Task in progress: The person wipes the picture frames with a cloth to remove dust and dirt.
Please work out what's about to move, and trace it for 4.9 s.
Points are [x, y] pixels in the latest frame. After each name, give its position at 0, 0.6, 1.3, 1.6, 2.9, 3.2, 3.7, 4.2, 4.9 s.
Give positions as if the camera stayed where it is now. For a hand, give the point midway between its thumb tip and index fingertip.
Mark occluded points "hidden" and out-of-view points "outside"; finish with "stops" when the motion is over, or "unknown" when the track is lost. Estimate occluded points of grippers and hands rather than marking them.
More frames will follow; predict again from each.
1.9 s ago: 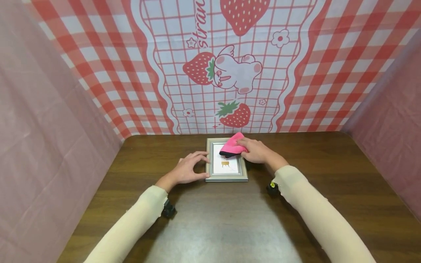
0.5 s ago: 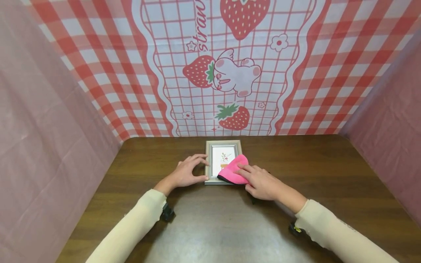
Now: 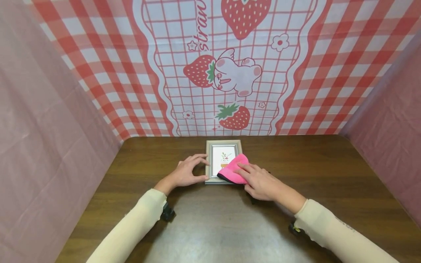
pink cloth with black trim: [234, 169] [233, 159] [232, 148] [232, 148] [233, 167] [233, 169] [237, 162] [242, 157] [235, 159]
right hand: [243, 176] [241, 165] [239, 152] [238, 152] [242, 174] [242, 176] [246, 167] [251, 160] [238, 162]

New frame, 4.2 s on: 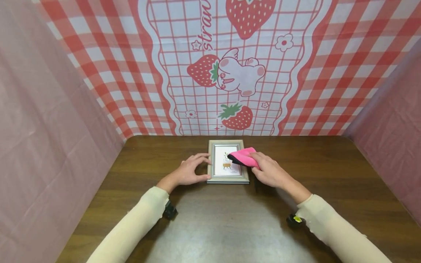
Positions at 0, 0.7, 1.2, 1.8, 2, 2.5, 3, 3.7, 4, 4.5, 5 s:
pink cloth with black trim: [244, 157] [237, 159] [236, 160] [236, 152] [236, 149] [236, 144] [236, 146] [237, 154] [237, 159] [237, 163] [237, 158]
right hand: [253, 160] [240, 162] [243, 166] [243, 157] [243, 155] [243, 150] [243, 153] [243, 158] [244, 162] [244, 166] [243, 163]

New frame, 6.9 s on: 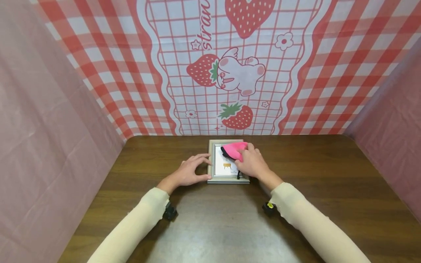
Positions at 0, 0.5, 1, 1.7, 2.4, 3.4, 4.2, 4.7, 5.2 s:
pink cloth with black trim: [236, 150] [236, 157] [237, 164] [241, 152] [238, 138] [235, 142] [229, 141] [224, 141] [219, 141]
right hand: [240, 156] [242, 162] [242, 168] [248, 157] [244, 140] [241, 144] [233, 148] [224, 145] [220, 145]

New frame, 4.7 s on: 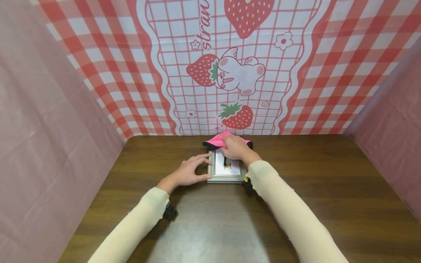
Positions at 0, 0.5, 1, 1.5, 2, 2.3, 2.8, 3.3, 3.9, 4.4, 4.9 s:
right hand: [224, 144] [220, 145] [222, 145] [229, 143] [236, 140] [236, 142] [232, 143] [221, 142] [218, 142] [223, 143] [235, 142]

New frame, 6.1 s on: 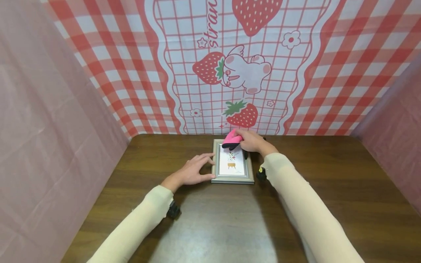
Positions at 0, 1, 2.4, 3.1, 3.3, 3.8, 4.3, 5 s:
pink cloth with black trim: [234, 139] [229, 140] [219, 140] [231, 139] [233, 139] [232, 140] [224, 140] [218, 139]
right hand: [241, 141] [233, 140] [223, 141] [236, 141] [239, 140] [237, 140] [227, 142] [220, 142]

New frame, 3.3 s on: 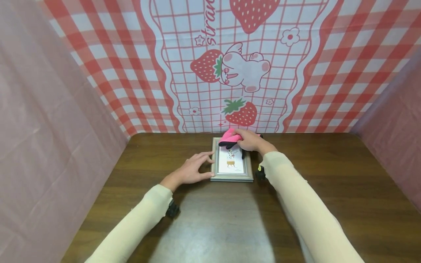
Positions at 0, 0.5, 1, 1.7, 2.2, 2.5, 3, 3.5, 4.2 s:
pink cloth with black trim: [232, 137] [231, 138] [223, 139] [217, 138] [221, 138] [227, 138] [231, 137] [238, 136] [254, 144]
right hand: [238, 139] [236, 139] [226, 140] [219, 141] [224, 140] [232, 140] [237, 136] [245, 135] [262, 147]

